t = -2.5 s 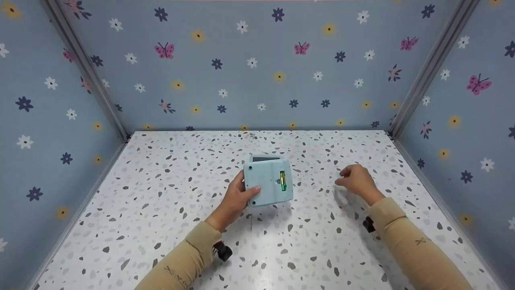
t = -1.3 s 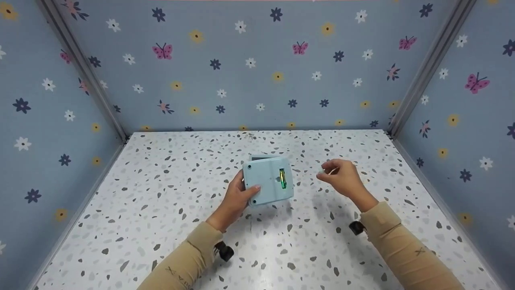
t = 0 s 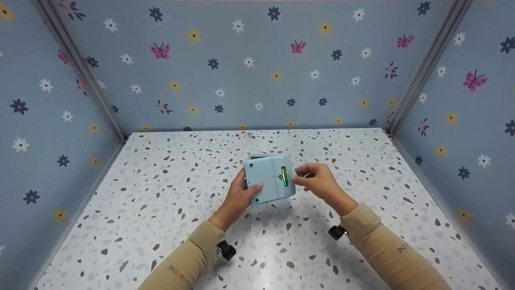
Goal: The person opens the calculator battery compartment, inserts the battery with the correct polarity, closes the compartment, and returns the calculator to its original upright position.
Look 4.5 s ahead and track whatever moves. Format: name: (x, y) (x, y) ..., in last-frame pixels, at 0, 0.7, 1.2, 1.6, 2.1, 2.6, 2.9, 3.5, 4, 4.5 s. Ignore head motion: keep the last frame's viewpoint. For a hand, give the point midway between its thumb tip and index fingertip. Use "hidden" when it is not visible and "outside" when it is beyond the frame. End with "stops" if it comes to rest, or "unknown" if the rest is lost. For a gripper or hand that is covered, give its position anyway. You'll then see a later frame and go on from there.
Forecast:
light blue battery cover: (296, 174) (290, 175) (289, 175) (289, 176) (287, 176) (285, 176) (285, 176) (286, 177) (284, 176) (282, 175)

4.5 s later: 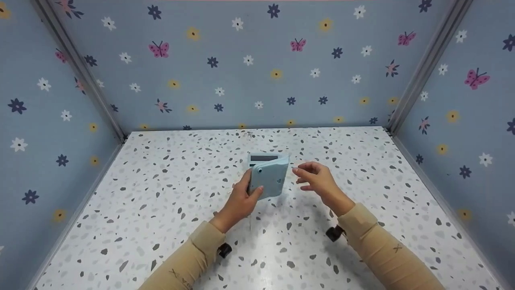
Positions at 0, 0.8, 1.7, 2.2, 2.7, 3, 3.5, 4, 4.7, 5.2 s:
light blue calculator: (269, 178) (275, 174) (277, 183) (280, 183) (281, 183) (285, 183) (289, 181) (295, 179) (303, 171) (307, 168)
left hand: (256, 172) (262, 180) (273, 192) (270, 188) (263, 185) (264, 185) (269, 187) (274, 185) (281, 180) (287, 178)
right hand: (289, 165) (287, 165) (287, 168) (290, 168) (295, 166) (297, 165) (301, 161) (306, 158) (315, 154) (318, 154)

